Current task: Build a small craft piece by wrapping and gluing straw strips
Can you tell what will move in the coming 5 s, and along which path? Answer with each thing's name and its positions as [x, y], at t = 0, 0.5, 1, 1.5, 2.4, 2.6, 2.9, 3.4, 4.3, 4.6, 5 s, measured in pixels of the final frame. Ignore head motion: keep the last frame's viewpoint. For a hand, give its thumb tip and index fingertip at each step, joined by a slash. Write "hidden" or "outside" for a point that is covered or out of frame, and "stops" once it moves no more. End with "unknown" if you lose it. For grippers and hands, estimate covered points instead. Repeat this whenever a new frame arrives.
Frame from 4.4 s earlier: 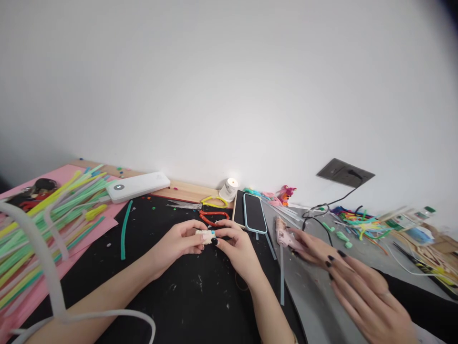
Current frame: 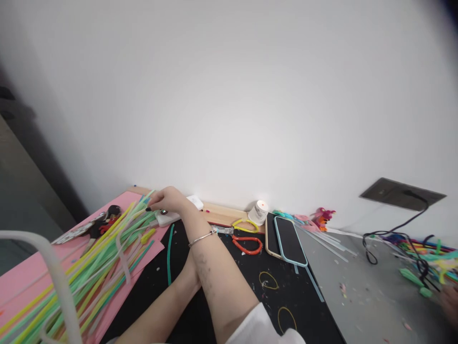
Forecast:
small cream craft piece with colored tip: hidden hidden hidden [215, 239] [234, 249] [235, 250] [235, 248] [233, 250] [237, 253] stops
long cream pipe-cleaner strip: hidden [139, 213] [157, 205] [213, 165] [285, 322] stops
left hand: [217, 233]/[210, 243] [212, 231]/[208, 238] [217, 231]/[218, 233] [221, 233]/[219, 234] [236, 246]/[239, 251] [238, 246]/[242, 248] [239, 247]/[242, 249] [237, 248]/[237, 237] [238, 249]/[239, 245] [239, 249]/[237, 247] [240, 249]/[238, 241]
right hand: [147, 200]/[147, 199] [169, 184]/[166, 192] [207, 168]/[207, 169] [258, 146]/[263, 148] [249, 259]/[247, 258] [249, 257]/[248, 259] [250, 257]/[250, 259] [248, 258]/[249, 262] stops

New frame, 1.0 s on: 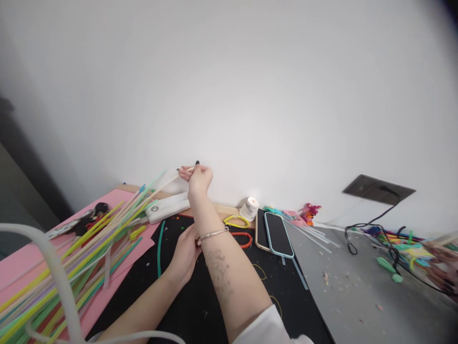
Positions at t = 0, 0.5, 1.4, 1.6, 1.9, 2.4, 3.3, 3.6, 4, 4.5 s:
small cream craft piece with colored tip: hidden [205, 233] [223, 242] [224, 242] [225, 241] [223, 244] [227, 245] stops
long cream pipe-cleaner strip: [147, 201] [202, 160] [269, 306] stops
left hand: [208, 225]/[208, 227] [211, 227]/[209, 229] [226, 238]/[229, 244] [228, 238]/[232, 241] [228, 239]/[232, 241] [226, 241]/[227, 231] [227, 242]/[229, 239] [228, 241]/[227, 241] [230, 242]/[228, 234] [230, 243]/[229, 233]
right hand: [199, 165]/[198, 166] [245, 142]/[250, 144] [238, 250]/[236, 250] [238, 249]/[237, 251] [239, 249]/[239, 251] [237, 249]/[238, 254] [236, 249]/[239, 255] stops

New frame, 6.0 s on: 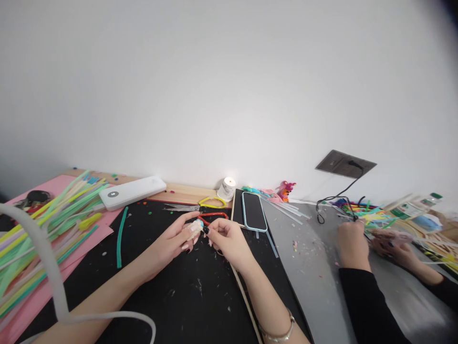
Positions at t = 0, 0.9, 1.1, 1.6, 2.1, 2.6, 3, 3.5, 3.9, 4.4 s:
small cream craft piece with colored tip: [196, 227] [196, 226] [195, 226] [195, 227] [195, 229] [194, 230] [194, 233] [194, 239] [194, 236] [194, 228]
long cream pipe-cleaner strip: [239, 282] [239, 282] [239, 282] [239, 282] [242, 283] [241, 277] [233, 279] [225, 279] [223, 275] [226, 275]
left hand: [198, 222]/[201, 214] [197, 225]/[200, 212] [196, 224]/[201, 212] [196, 224]/[201, 213] [199, 228]/[206, 217] [196, 226]/[206, 217] [192, 228]/[207, 219] [192, 233]/[208, 224] [195, 229]/[208, 223] [199, 229]/[202, 225]
right hand: [205, 230]/[210, 236] [207, 232]/[208, 235] [206, 232]/[208, 236] [207, 232]/[207, 236] [206, 234]/[209, 239] [205, 234]/[208, 238] [201, 238]/[207, 244] [202, 242]/[205, 246] [202, 240]/[206, 242] [205, 235]/[207, 239]

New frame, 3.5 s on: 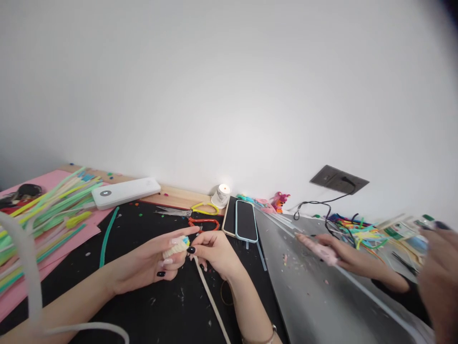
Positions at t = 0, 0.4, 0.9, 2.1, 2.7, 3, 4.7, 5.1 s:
small cream craft piece with colored tip: [180, 245] [181, 241] [182, 233] [182, 235] [181, 237] [181, 238] [182, 236] [182, 234]
long cream pipe-cleaner strip: [208, 290] [206, 284] [210, 285] [211, 285] [224, 272] [244, 216] [220, 203] [221, 203]
pink hot glue gun: [320, 250] [320, 250] [320, 250] [320, 250] [320, 250] [320, 250] [274, 227] [220, 236]
left hand: [179, 239]/[197, 230] [182, 234]/[196, 230] [187, 235]/[190, 230] [185, 238]/[187, 229] [186, 242]/[188, 232] [186, 243]/[188, 235] [188, 239]/[190, 231] [187, 238]/[188, 229]
right hand: [189, 248]/[191, 252] [189, 247]/[193, 249] [192, 241]/[194, 246] [193, 243]/[196, 237] [197, 241]/[191, 234] [199, 230]/[195, 233] [272, 239]/[265, 231] [217, 248]/[215, 241]

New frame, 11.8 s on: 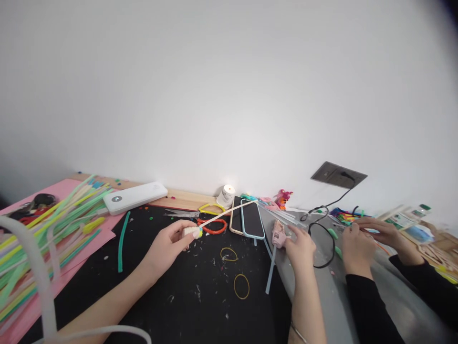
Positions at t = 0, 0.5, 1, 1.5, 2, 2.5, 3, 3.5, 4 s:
small cream craft piece with colored tip: [193, 232] [200, 243] [197, 237] stops
long cream pipe-cleaner strip: [228, 211] [234, 219] [278, 244] [281, 263] [282, 270] [284, 271] [282, 272] [284, 274] [284, 276]
left hand: [199, 233]/[198, 229] [202, 243]/[207, 239] [199, 240]/[203, 226] [199, 238]/[205, 232] [200, 242]/[204, 232] [200, 244]/[204, 237] [199, 243]/[203, 229] stops
right hand: [289, 237]/[286, 226] [230, 221]/[227, 226] [222, 236]/[219, 240] [218, 241]/[212, 245] [216, 242]/[209, 247] stops

